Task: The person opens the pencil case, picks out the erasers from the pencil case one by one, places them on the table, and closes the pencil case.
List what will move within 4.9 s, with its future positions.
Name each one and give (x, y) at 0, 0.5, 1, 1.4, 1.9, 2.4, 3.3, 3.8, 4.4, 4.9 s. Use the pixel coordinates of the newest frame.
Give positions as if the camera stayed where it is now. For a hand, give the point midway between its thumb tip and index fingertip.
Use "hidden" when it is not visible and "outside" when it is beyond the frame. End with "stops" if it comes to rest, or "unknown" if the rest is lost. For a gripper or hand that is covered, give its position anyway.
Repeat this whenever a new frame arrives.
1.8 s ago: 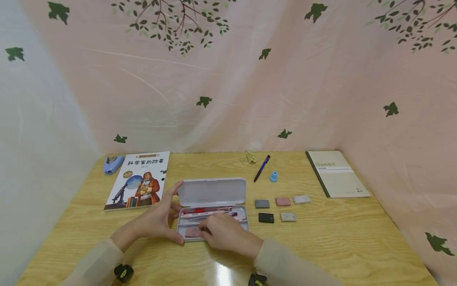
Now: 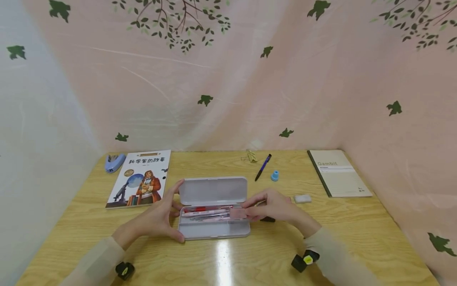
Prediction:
pink eraser: (239, 214) (295, 207) (309, 212) stops
left hand: (185, 207) (185, 207) (185, 207) (185, 206) (185, 207) (185, 207) (185, 206) (184, 207) (186, 216) (180, 214)
right hand: (245, 210) (301, 202) (313, 208) (312, 208) (313, 203) (293, 184) (249, 188) (247, 190) (250, 198) (248, 211)

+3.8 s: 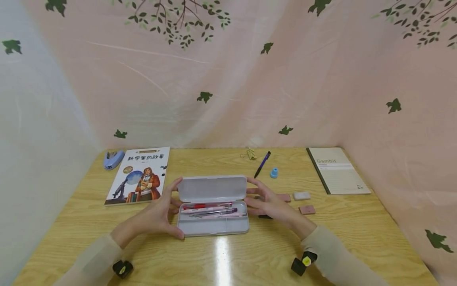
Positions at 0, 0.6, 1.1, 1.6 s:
translucent white pencil case: (213, 208) (213, 216) stops
left hand: (184, 204) (186, 213) (179, 212) (182, 216)
right hand: (246, 187) (249, 195) (247, 209) (246, 212)

